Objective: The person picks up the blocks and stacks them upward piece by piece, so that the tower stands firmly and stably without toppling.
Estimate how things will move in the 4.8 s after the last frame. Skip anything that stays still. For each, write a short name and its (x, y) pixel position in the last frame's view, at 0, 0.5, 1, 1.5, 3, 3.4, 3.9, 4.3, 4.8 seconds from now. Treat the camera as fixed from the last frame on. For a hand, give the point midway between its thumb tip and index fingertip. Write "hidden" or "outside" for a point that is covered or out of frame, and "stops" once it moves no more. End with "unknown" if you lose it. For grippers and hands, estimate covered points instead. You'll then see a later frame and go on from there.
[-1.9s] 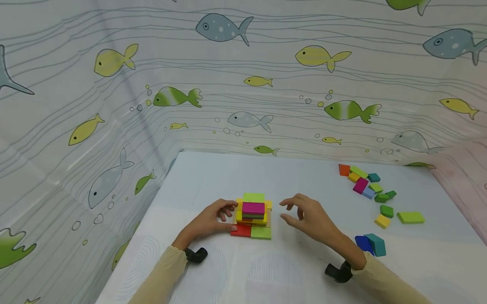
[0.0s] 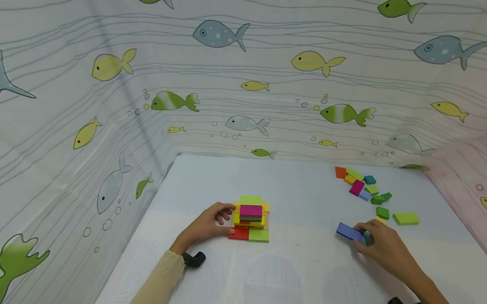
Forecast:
dark blue rectangular block: (350, 232) (309, 206) (273, 190) (252, 198) stops
lime green rectangular block: (406, 219) (406, 219) (406, 219) (406, 219) (405, 218) (406, 219) (397, 206) (373, 197) (343, 195)
right hand: (351, 240) (311, 212) (273, 196) (253, 201) (398, 216) (411, 224) (403, 213) (375, 203) (345, 200)

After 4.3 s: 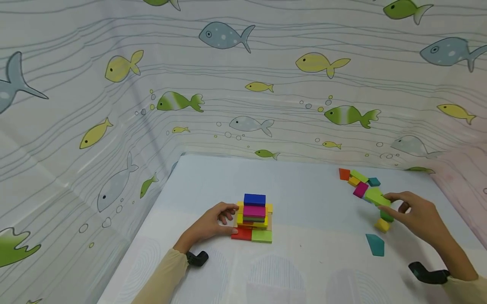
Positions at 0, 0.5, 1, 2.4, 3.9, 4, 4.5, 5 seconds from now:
lime green rectangular block: (377, 198) (346, 196) (314, 197) (256, 208) stops
green square block: (387, 216) (387, 216) (387, 216) (387, 216) (386, 213) (387, 214) (388, 214) (371, 199)
right hand: (379, 205) (348, 202) (315, 201) (256, 213) (382, 212) (386, 216) (388, 217) (369, 203)

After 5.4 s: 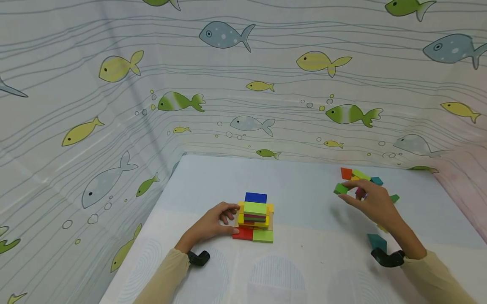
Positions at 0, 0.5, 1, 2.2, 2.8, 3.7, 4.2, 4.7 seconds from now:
green square block: (341, 189) (297, 185) (263, 190) (252, 195) stops
yellow square block: (382, 228) (382, 228) (382, 228) hidden (385, 225) (381, 216) (350, 200) (313, 193)
right hand: (339, 193) (293, 189) (259, 194) (330, 202) (378, 224) (380, 218) (349, 203) (310, 197)

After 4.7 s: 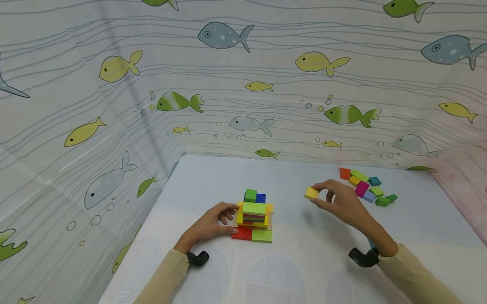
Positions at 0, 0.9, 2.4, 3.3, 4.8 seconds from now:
yellow square block: (311, 193) (263, 195) stops
light blue square block: (369, 197) (369, 197) hidden (369, 195) (273, 197)
right hand: (309, 197) (259, 199) (363, 194) (367, 198) (269, 201)

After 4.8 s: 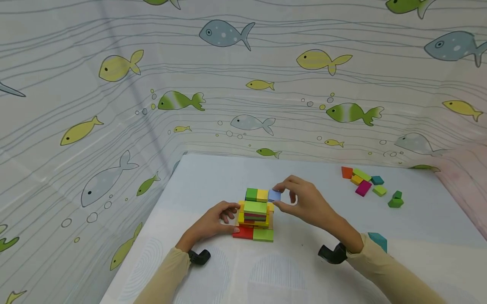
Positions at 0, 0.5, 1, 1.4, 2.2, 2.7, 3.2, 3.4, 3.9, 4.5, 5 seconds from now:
light blue square block: (274, 196) (252, 204) stops
green square block: (396, 203) (396, 203) (396, 203) (396, 203) (396, 204) (400, 206) (393, 206) (382, 197) (338, 192) (288, 198) (264, 205)
right hand: (270, 200) (247, 209) (252, 204) (310, 188) (394, 204) (400, 207) (393, 208) (380, 201) (335, 195) (283, 202) (261, 210)

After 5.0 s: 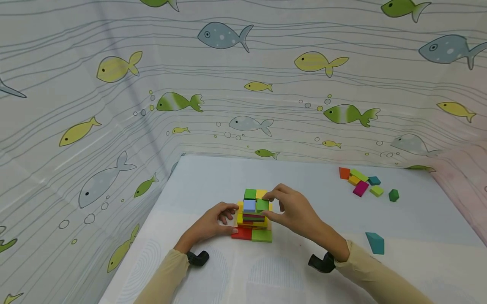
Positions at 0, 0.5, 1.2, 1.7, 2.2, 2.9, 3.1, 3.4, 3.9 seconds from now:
lime green square block: (377, 191) (377, 191) (377, 191) (376, 189) (376, 189) (342, 174) (329, 173) (306, 173) (274, 180)
right hand: (260, 210) (255, 209) (323, 180) (371, 189) (377, 193) (340, 177) (327, 176) (305, 176) (271, 183)

